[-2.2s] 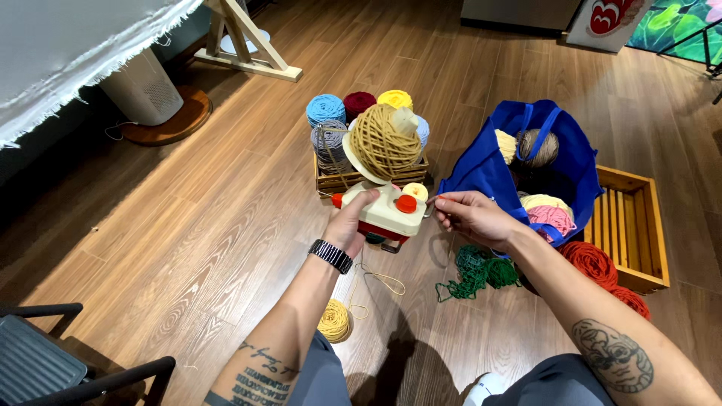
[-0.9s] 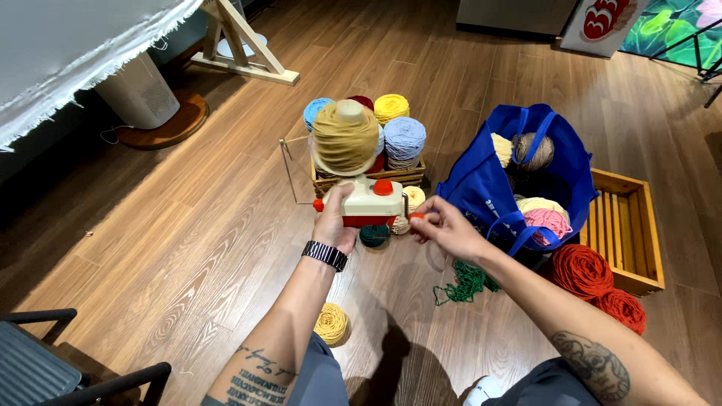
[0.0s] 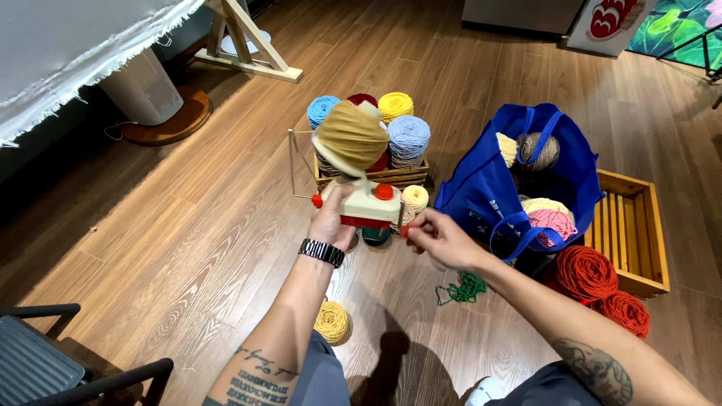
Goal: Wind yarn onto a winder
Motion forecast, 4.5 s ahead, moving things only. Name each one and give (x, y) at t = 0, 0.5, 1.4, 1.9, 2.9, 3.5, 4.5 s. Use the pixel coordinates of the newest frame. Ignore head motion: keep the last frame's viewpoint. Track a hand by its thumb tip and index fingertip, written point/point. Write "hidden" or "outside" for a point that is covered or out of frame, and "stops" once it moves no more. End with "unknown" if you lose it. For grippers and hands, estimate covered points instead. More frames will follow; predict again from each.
cream and red yarn winder with mustard yarn: (363, 197) (381, 203) (362, 196) (361, 193) (389, 201) (361, 196) (392, 198)
left hand: (359, 187)/(351, 179) (382, 192)/(365, 184) (357, 189)/(341, 183) (359, 185)/(345, 182) (399, 199)/(381, 192) (358, 186)/(341, 185) (402, 193)/(373, 188)
right hand: (409, 232)/(407, 227) (445, 184)/(443, 178) (406, 237)/(406, 232) (405, 235)/(404, 225) (439, 197)/(436, 189) (407, 231)/(405, 221) (445, 182)/(445, 173)

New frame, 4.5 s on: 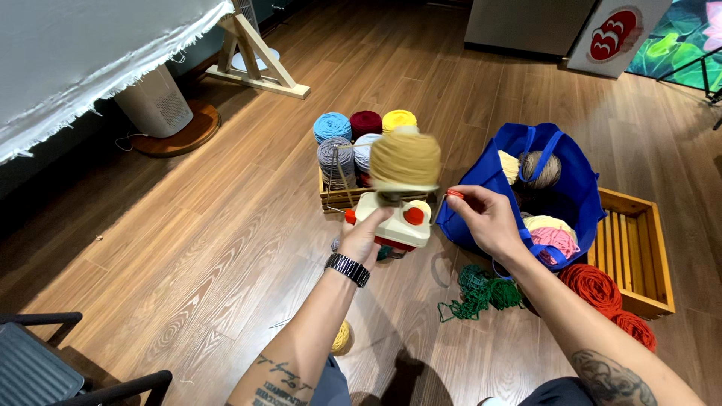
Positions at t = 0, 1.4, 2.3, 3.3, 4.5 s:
cream and red yarn winder with mustard yarn: (395, 213) (377, 212) (376, 210) (364, 208) (390, 219)
left hand: (405, 208)/(377, 203) (376, 203)/(361, 199) (376, 203)/(364, 199) (360, 200)/(353, 199) (391, 214)/(373, 207)
right hand: (448, 199)/(448, 189) (406, 257)/(406, 251) (414, 250)/(411, 244) (402, 257)/(402, 247) (437, 214)/(439, 209)

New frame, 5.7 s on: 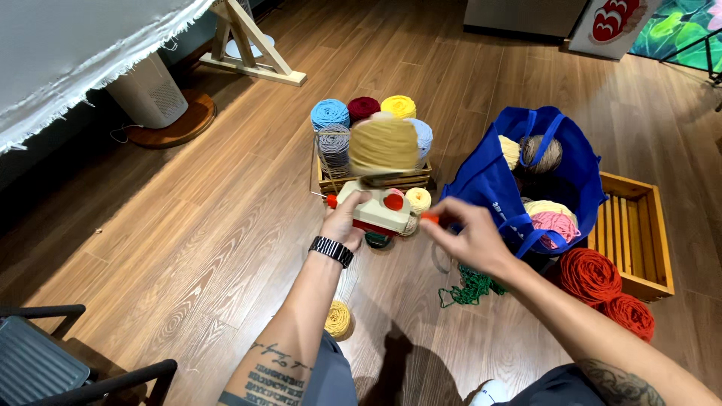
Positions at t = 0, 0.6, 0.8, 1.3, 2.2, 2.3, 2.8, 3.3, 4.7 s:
left hand: (372, 193)/(354, 192) (399, 198)/(380, 196) (387, 195)/(367, 192) (370, 189)/(366, 184) (375, 193)/(361, 191) (383, 202)/(369, 198) (370, 195)/(366, 192) (382, 196)/(375, 192) (377, 194)/(357, 193)
right hand: (422, 225)/(422, 214) (443, 196)/(446, 188) (449, 192)/(449, 191) (418, 224)/(418, 225) (416, 238)/(413, 235) (425, 228)/(426, 223) (412, 242)/(412, 231) (421, 232)/(422, 231) (417, 235)/(416, 225)

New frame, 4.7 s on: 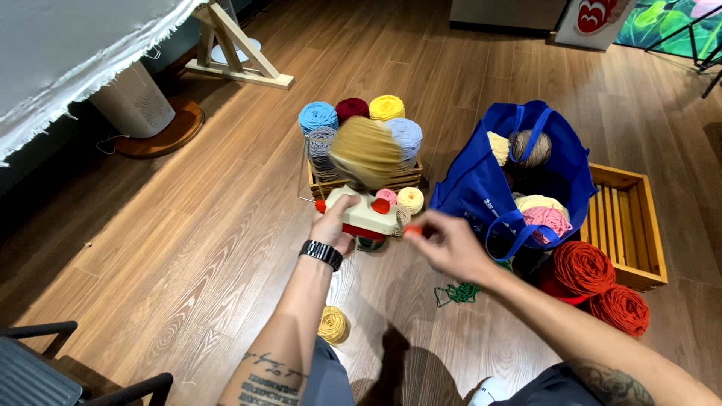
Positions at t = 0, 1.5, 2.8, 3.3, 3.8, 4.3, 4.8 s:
cream and red yarn winder with mustard yarn: (364, 205) (368, 205) (380, 208) (370, 206) (369, 200) (359, 202) (362, 201)
left hand: (364, 196)/(346, 195) (369, 199)/(353, 193) (377, 201)/(364, 199) (368, 199)/(356, 198) (365, 192)/(349, 193) (358, 195)/(341, 194) (360, 195)/(342, 185)
right hand: (406, 236)/(404, 225) (395, 246)/(400, 243) (431, 198)/(434, 188) (400, 251)/(404, 246) (419, 208)/(421, 197) (393, 251)/(397, 248) (395, 247)/(401, 242)

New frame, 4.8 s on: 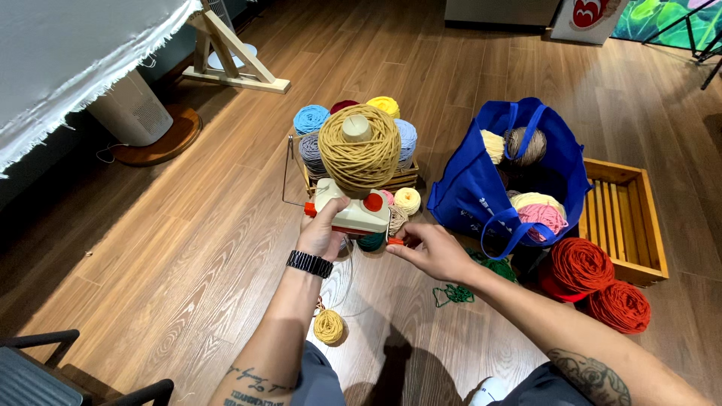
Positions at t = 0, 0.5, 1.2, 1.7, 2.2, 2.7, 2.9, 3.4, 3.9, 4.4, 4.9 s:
cream and red yarn winder with mustard yarn: (354, 204) (355, 203) (366, 209) (356, 207) (371, 213) (353, 206) (361, 209) (358, 210) (369, 211) (360, 205) (363, 212)
left hand: (352, 199)/(335, 188) (351, 201)/(339, 187) (362, 203)/(358, 193) (347, 202)/(337, 200) (365, 206)/(359, 203) (344, 196)/(341, 194) (356, 199)/(352, 194) (353, 197)/(350, 192) (362, 203)/(363, 198) (352, 198)/(350, 194) (359, 203)/(347, 203)
right hand: (388, 250)/(395, 245) (390, 247)/(390, 237) (412, 216)/(411, 210) (396, 240)/(392, 238) (421, 206)/(421, 198) (391, 251)/(396, 265) (408, 230)/(407, 233) (400, 236)/(398, 247) (422, 195)/(421, 189) (399, 251)/(402, 258) (416, 212)/(413, 209)

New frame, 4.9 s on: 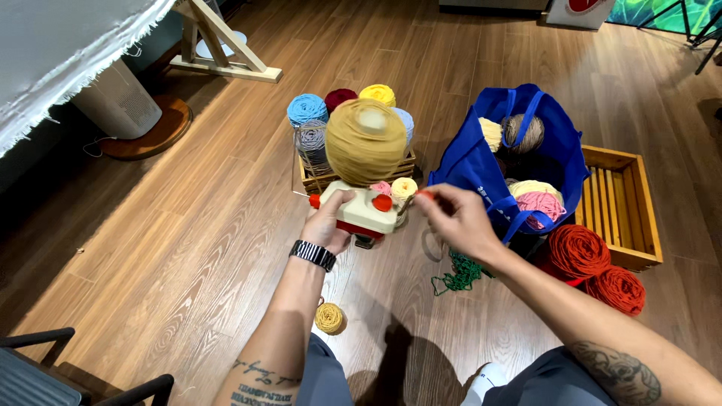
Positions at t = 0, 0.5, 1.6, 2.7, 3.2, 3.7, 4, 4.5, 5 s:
right hand: (416, 201)/(413, 198) (408, 221)/(406, 221) (418, 201)/(417, 194) (392, 251)/(392, 248) (412, 209)/(414, 201) (419, 208)/(421, 201) (406, 234)/(402, 231) (427, 200)/(427, 196) (398, 242)/(400, 248)

